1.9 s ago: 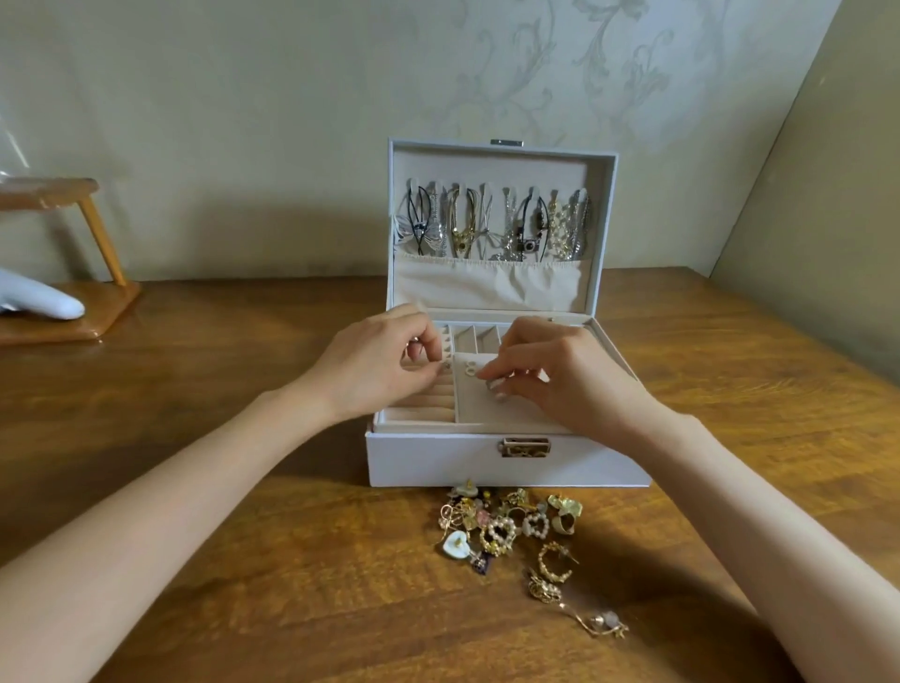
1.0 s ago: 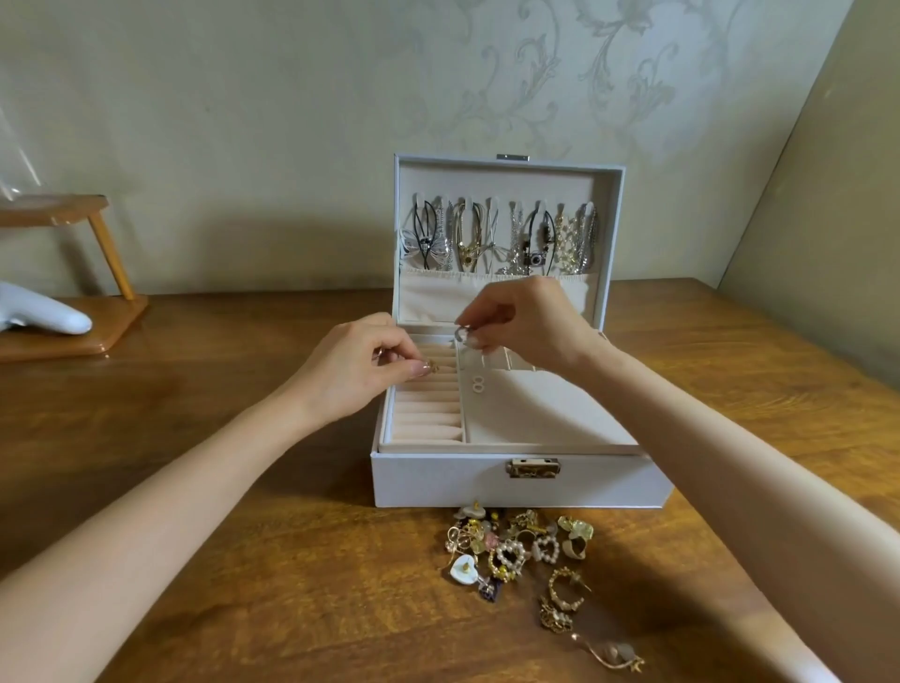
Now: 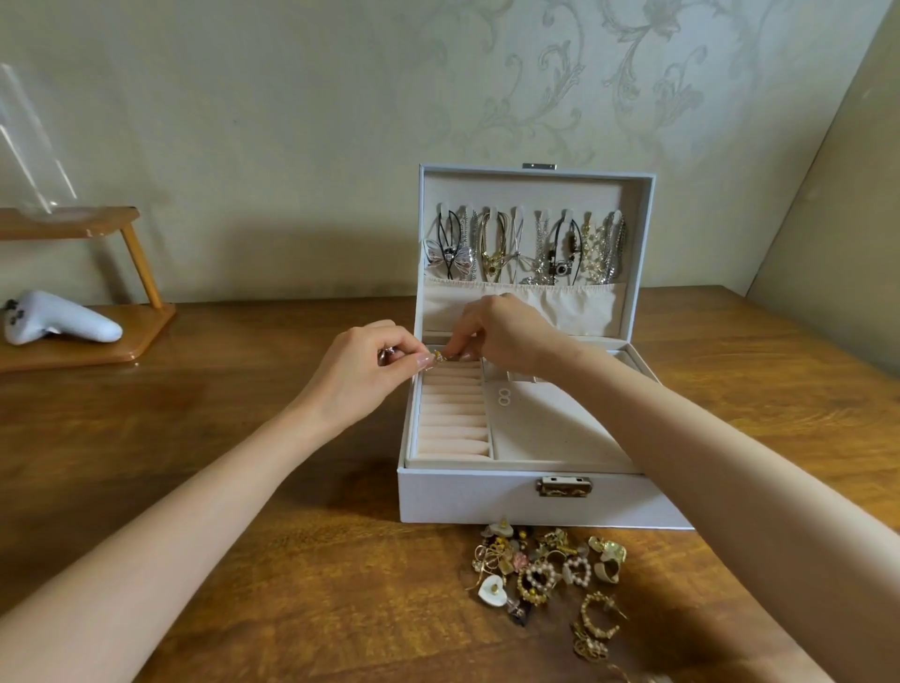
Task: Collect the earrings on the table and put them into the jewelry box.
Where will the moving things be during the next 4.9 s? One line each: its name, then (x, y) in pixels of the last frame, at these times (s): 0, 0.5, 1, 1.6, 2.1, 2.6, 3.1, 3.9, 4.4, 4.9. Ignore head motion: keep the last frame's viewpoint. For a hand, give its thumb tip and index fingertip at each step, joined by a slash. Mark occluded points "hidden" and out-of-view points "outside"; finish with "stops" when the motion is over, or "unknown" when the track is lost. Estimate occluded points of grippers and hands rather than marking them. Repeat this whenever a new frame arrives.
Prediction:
blue flower earring: (387, 355) (388, 353) (393, 347) (407, 332) (420, 336) (441, 350) (450, 359) (450, 355) (447, 362) (455, 373)
left hand: (428, 357)/(434, 364) (433, 355)/(438, 362) (431, 344)/(443, 338) (418, 342)/(417, 315) (434, 345)/(429, 329) (443, 360)/(440, 348) (441, 364)/(434, 363) (438, 360)/(432, 362) (412, 347)/(439, 357) (407, 357)/(442, 368)
right hand: (469, 346)/(444, 351) (480, 347)/(460, 354) (458, 353)/(456, 338) (470, 358)/(450, 347) (475, 354)/(464, 360) (484, 322)/(464, 314) (457, 369)/(457, 352) (457, 366)/(456, 348) (456, 365)/(454, 353) (471, 354)/(463, 352)

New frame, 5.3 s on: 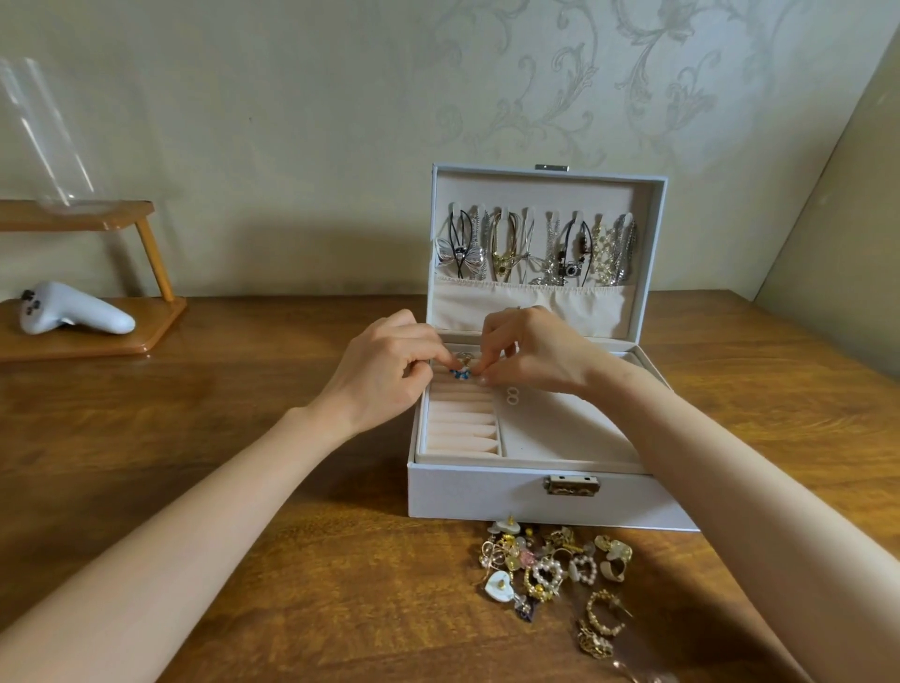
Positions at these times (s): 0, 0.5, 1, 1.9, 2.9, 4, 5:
left hand: (424, 353)/(453, 370) (431, 360)/(453, 385) (430, 358)/(449, 386) (436, 357)/(454, 358) (491, 365)/(487, 362) (507, 456)/(501, 434) (506, 475)/(506, 458)
right hand: (476, 376)/(471, 374) (485, 353)/(456, 359) (490, 358)/(466, 365) (531, 387)/(501, 382) (538, 385)/(516, 377) (513, 476)/(496, 479) (516, 453)/(515, 457)

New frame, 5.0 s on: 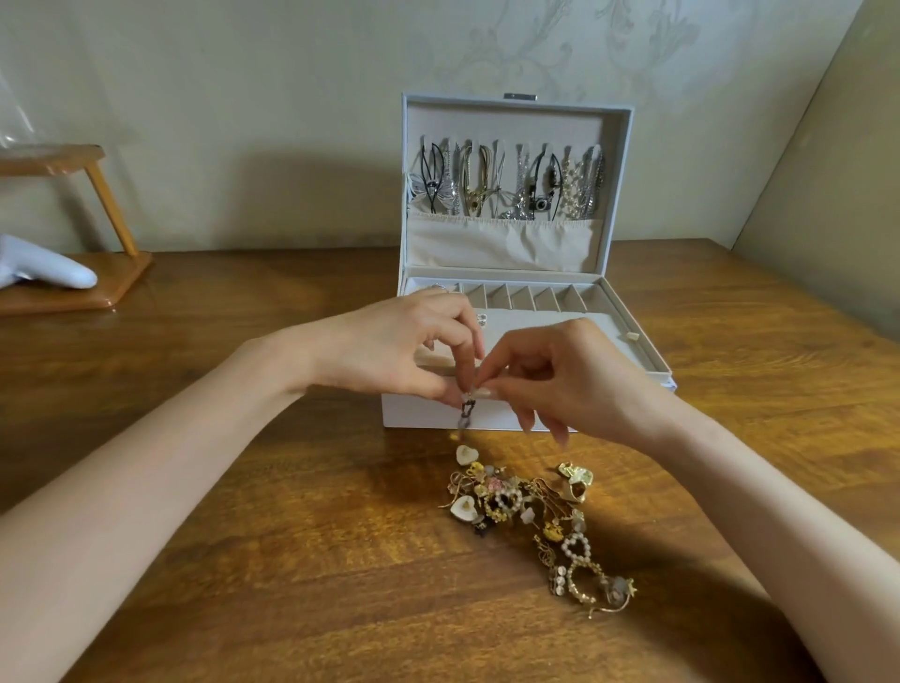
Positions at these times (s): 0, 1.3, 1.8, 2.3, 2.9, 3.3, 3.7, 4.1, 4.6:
pearl heart earring: (506, 500) (509, 501) (519, 441) (599, 464) (596, 442) (558, 361) (496, 287) (478, 290) (471, 293)
pearl heart earring: (577, 546) (577, 546) (577, 546) (576, 549) (574, 476) (524, 394) (464, 285) (456, 277) (456, 275)
purple dangle earring: (465, 414) (438, 459) stops
left hand: (471, 407)/(472, 391) (471, 466)/(450, 462) (516, 457)/(496, 427) (586, 535)/(598, 513) (580, 457)/(587, 450) (535, 374)/(541, 362) (469, 267)/(468, 267) (459, 258)/(460, 260) (457, 259)/(459, 259)
right hand: (480, 385)/(479, 389) (506, 491)/(507, 475) (514, 441)/(521, 429) (589, 456)/(586, 457) (587, 439)/(580, 438) (553, 363)/(551, 357) (497, 286)/(499, 285) (480, 283)/(485, 280) (486, 290)/(480, 281)

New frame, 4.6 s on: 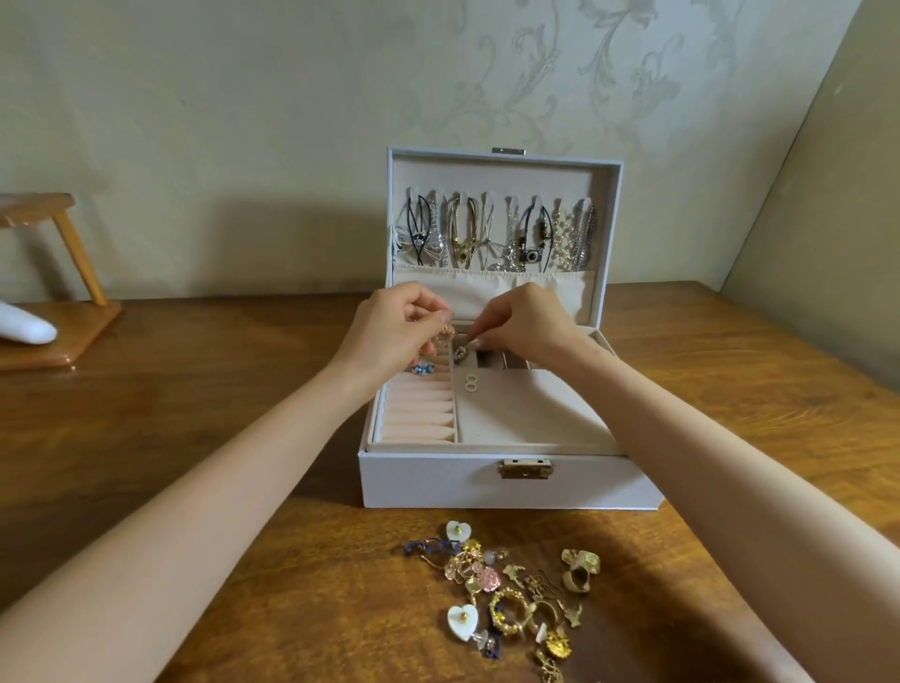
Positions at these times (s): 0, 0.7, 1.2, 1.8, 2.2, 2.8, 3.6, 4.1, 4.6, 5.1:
pearl heart earring: (444, 332) (449, 329) (453, 326) (472, 330) (472, 337) (461, 332) (471, 350) stops
left hand: (446, 315)/(448, 315) (459, 325)/(456, 326) (450, 306)/(456, 306) (469, 313)/(473, 313) (481, 339)/(471, 324) (460, 322)/(463, 317) (459, 343)/(467, 338) (438, 327)/(459, 336) (439, 331)/(461, 347) (446, 328)/(468, 341)
right hand: (476, 344)/(470, 335) (488, 337)/(477, 338) (488, 311)/(474, 303) (469, 316)/(476, 319) (472, 322)/(479, 327) (476, 342)/(476, 333) (489, 354)/(477, 347) (483, 352)/(478, 349) (490, 351)/(478, 353) (491, 354)/(485, 349)

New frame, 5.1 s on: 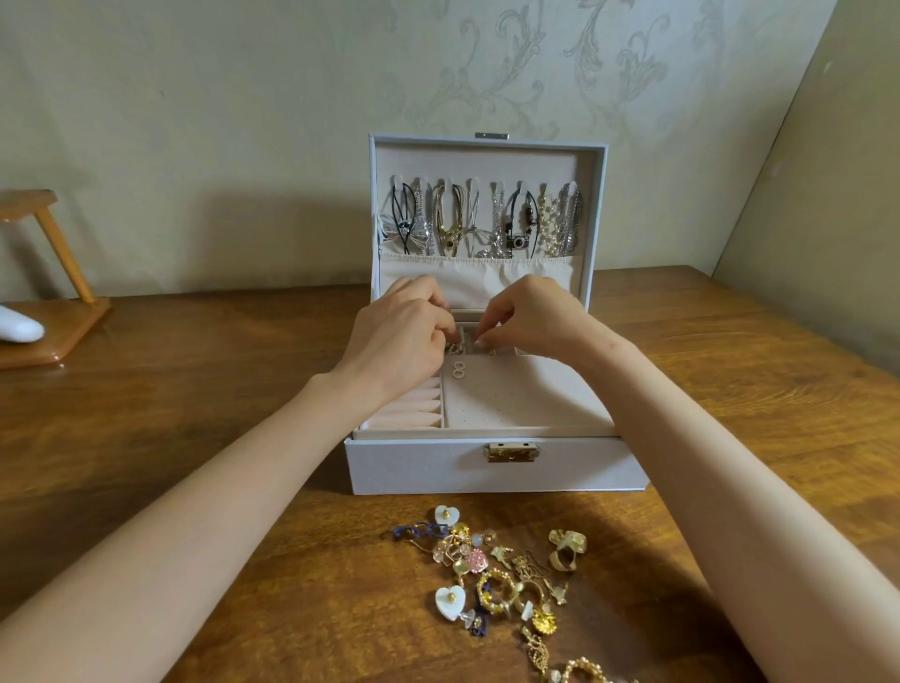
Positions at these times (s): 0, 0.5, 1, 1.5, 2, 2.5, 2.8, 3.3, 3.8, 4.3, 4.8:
gold hoop earring with white charm: (530, 596) (530, 596) (530, 596) (530, 596) (519, 579) (538, 562) (565, 536) (570, 439) (571, 400) (503, 312) (489, 296)
gold hoop earring with white charm: (562, 559) (562, 559) (562, 559) (562, 559) (562, 559) (562, 559) (562, 559) (562, 569) (551, 487) hidden hidden
left hand: (433, 316)/(455, 329) (433, 315)/(454, 329) (436, 316)/(456, 327) (485, 444)/(457, 423) (454, 634)/(453, 546) (508, 602)/(476, 546) (497, 503)/(494, 492) (563, 583)/(555, 570) (559, 501)/(549, 497) (464, 295)/(458, 297) (485, 297)/(485, 288)
right hand: (479, 341)/(473, 336) (474, 343)/(469, 341) (470, 340)/(468, 333) (494, 391)/(486, 381) (505, 615)/(493, 571) (540, 568)/(498, 553) (564, 543)/(537, 531) (579, 454)/(572, 441) (581, 419)/(559, 397) (515, 322)/(502, 314) (494, 296)/(491, 288)

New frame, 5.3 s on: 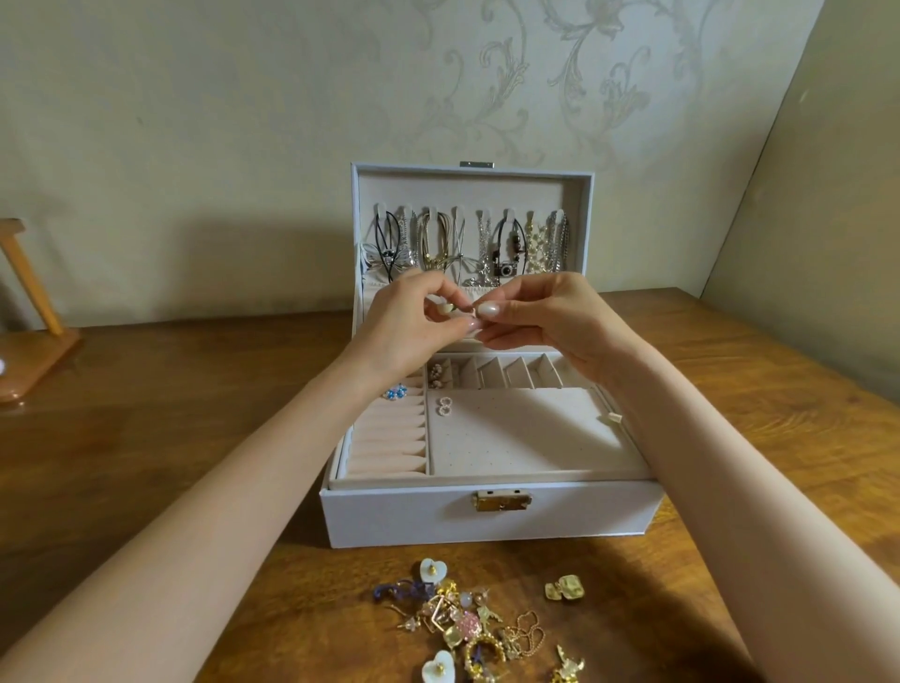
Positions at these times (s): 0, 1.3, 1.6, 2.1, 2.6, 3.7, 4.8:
gold hoop earring with white charm: (474, 313) (470, 306) (470, 312) (473, 321) (475, 359) (473, 370) (473, 370)
gold hoop earring with white charm: hidden hidden hidden hidden hidden (473, 306) (480, 279)
left hand: (478, 319)/(470, 308) (468, 308)/(468, 308) (468, 312)/(466, 310) (460, 316)/(461, 310) (471, 356)/(465, 347) (468, 311)/(480, 285) (474, 284)/(474, 271)
right hand: (482, 316)/(479, 313) (475, 312)/(472, 300) (480, 318)/(468, 300) (481, 324)/(466, 308) (502, 356)/(481, 353) (487, 335)/(484, 317) (482, 300)/(485, 268)

